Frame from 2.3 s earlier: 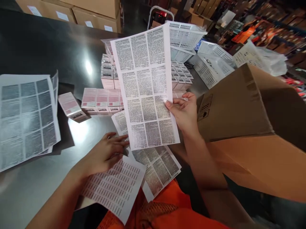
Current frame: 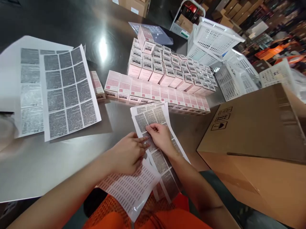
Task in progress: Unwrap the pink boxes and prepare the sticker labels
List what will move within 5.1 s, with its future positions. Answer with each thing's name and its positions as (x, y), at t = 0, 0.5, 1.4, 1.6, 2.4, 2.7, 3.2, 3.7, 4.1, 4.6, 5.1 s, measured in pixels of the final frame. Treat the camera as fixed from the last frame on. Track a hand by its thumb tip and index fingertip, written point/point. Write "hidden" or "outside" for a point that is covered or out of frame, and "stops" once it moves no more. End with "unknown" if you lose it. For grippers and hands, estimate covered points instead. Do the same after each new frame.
silver label sheet: (160, 153) (160, 151) (155, 145) (155, 145) (158, 151) (157, 150) (157, 150) (158, 150) (154, 144) stops
white sheet of small stickers: (130, 184) (131, 184) (133, 165) (133, 165) (135, 173) (135, 173) stops
left hand: (142, 157)/(144, 160) (142, 157)/(142, 161) (141, 144)/(138, 146) (141, 143)/(137, 146) (140, 153)/(138, 152) (139, 153)/(136, 153) (139, 153)/(136, 153) (140, 153)/(135, 153) (140, 153)/(140, 150) stops
right hand: (147, 126)/(147, 130) (146, 128)/(147, 130) (148, 144)/(144, 146) (147, 144)/(145, 147) (150, 126)/(156, 119) (149, 126)/(155, 119) (151, 125)/(160, 117) (157, 122)/(158, 126) (143, 152)/(142, 151) (146, 152)/(143, 158) (146, 152)/(142, 157)

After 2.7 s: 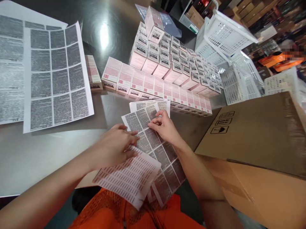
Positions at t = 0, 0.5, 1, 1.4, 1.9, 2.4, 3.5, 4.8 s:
white sheet of small stickers: (129, 174) (129, 173) (128, 175) (128, 173) (128, 174) (127, 174) (128, 173) (118, 182)
left hand: (136, 153)/(132, 152) (135, 153)/(131, 152) (136, 153)/(131, 153) (137, 153)/(137, 150) (136, 152)/(136, 149) (136, 152)/(135, 150) (136, 152)/(132, 153) (124, 161)/(116, 159)
right hand: (148, 124)/(155, 117) (151, 123)/(161, 115) (158, 120)/(158, 124) (140, 152)/(139, 151) (143, 153)/(140, 159) (143, 153)/(139, 158) (158, 120)/(164, 114) (149, 149)/(150, 156)

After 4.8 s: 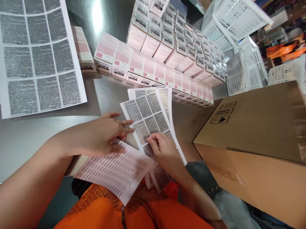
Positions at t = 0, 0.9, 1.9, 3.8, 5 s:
right hand: (149, 137)/(149, 144) (144, 146)/(142, 139) (137, 146)/(135, 149) (161, 134)/(171, 126) (169, 129)/(167, 132)

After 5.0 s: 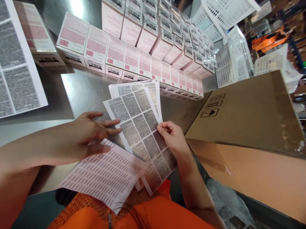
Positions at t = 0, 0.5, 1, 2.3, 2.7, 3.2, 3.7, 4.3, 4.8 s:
silver label sheet: (142, 135) (141, 136) (141, 136) (138, 117) (137, 116) (141, 123) (141, 123) (140, 122) (139, 117)
white sheet of small stickers: hidden hidden hidden hidden (108, 178) (108, 181) (105, 192) (105, 189) (106, 183)
right hand: (158, 126)/(157, 129) (158, 127)/(156, 128) (158, 127)/(156, 128) (149, 142)/(151, 147) (148, 142)/(149, 146) (136, 149)/(138, 141) (122, 150)/(120, 152) (180, 128)/(179, 128) (168, 125)/(169, 121)

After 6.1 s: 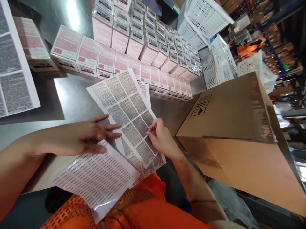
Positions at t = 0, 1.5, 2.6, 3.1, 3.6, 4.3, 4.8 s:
silver label sheet: (127, 116) (121, 101) (110, 90) stops
white sheet of small stickers: (97, 177) (97, 167) (99, 181) stops
left hand: (108, 150)/(101, 153) (103, 140)/(116, 129) (110, 153)/(92, 149) (109, 153)/(93, 155) (110, 153)/(91, 153) (111, 152)/(99, 155) (111, 152)/(96, 153)
right hand: (148, 132)/(152, 128) (146, 143)/(142, 130) (112, 142)/(109, 142) (131, 134)/(129, 136) (130, 138)/(137, 132) (130, 139)/(135, 134) (141, 131)/(143, 135)

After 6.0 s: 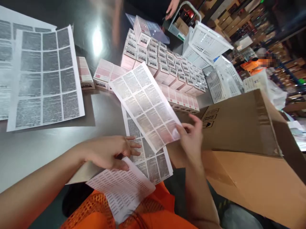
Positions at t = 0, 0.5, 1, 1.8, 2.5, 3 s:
silver label sheet: (146, 107) (66, 84) (22, 94) stops
white sheet of small stickers: (120, 188) (126, 193) hidden hidden (126, 177) hidden
left hand: (128, 170)/(122, 170) (128, 172)/(128, 168) (136, 166)/(137, 160) (132, 155)/(140, 150) (129, 171)/(139, 162) (131, 165)/(139, 157)
right hand: (177, 124)/(189, 115) (102, 102)/(113, 83) (136, 130)/(143, 106) (156, 124)/(155, 118) (158, 116)/(155, 116) unknown

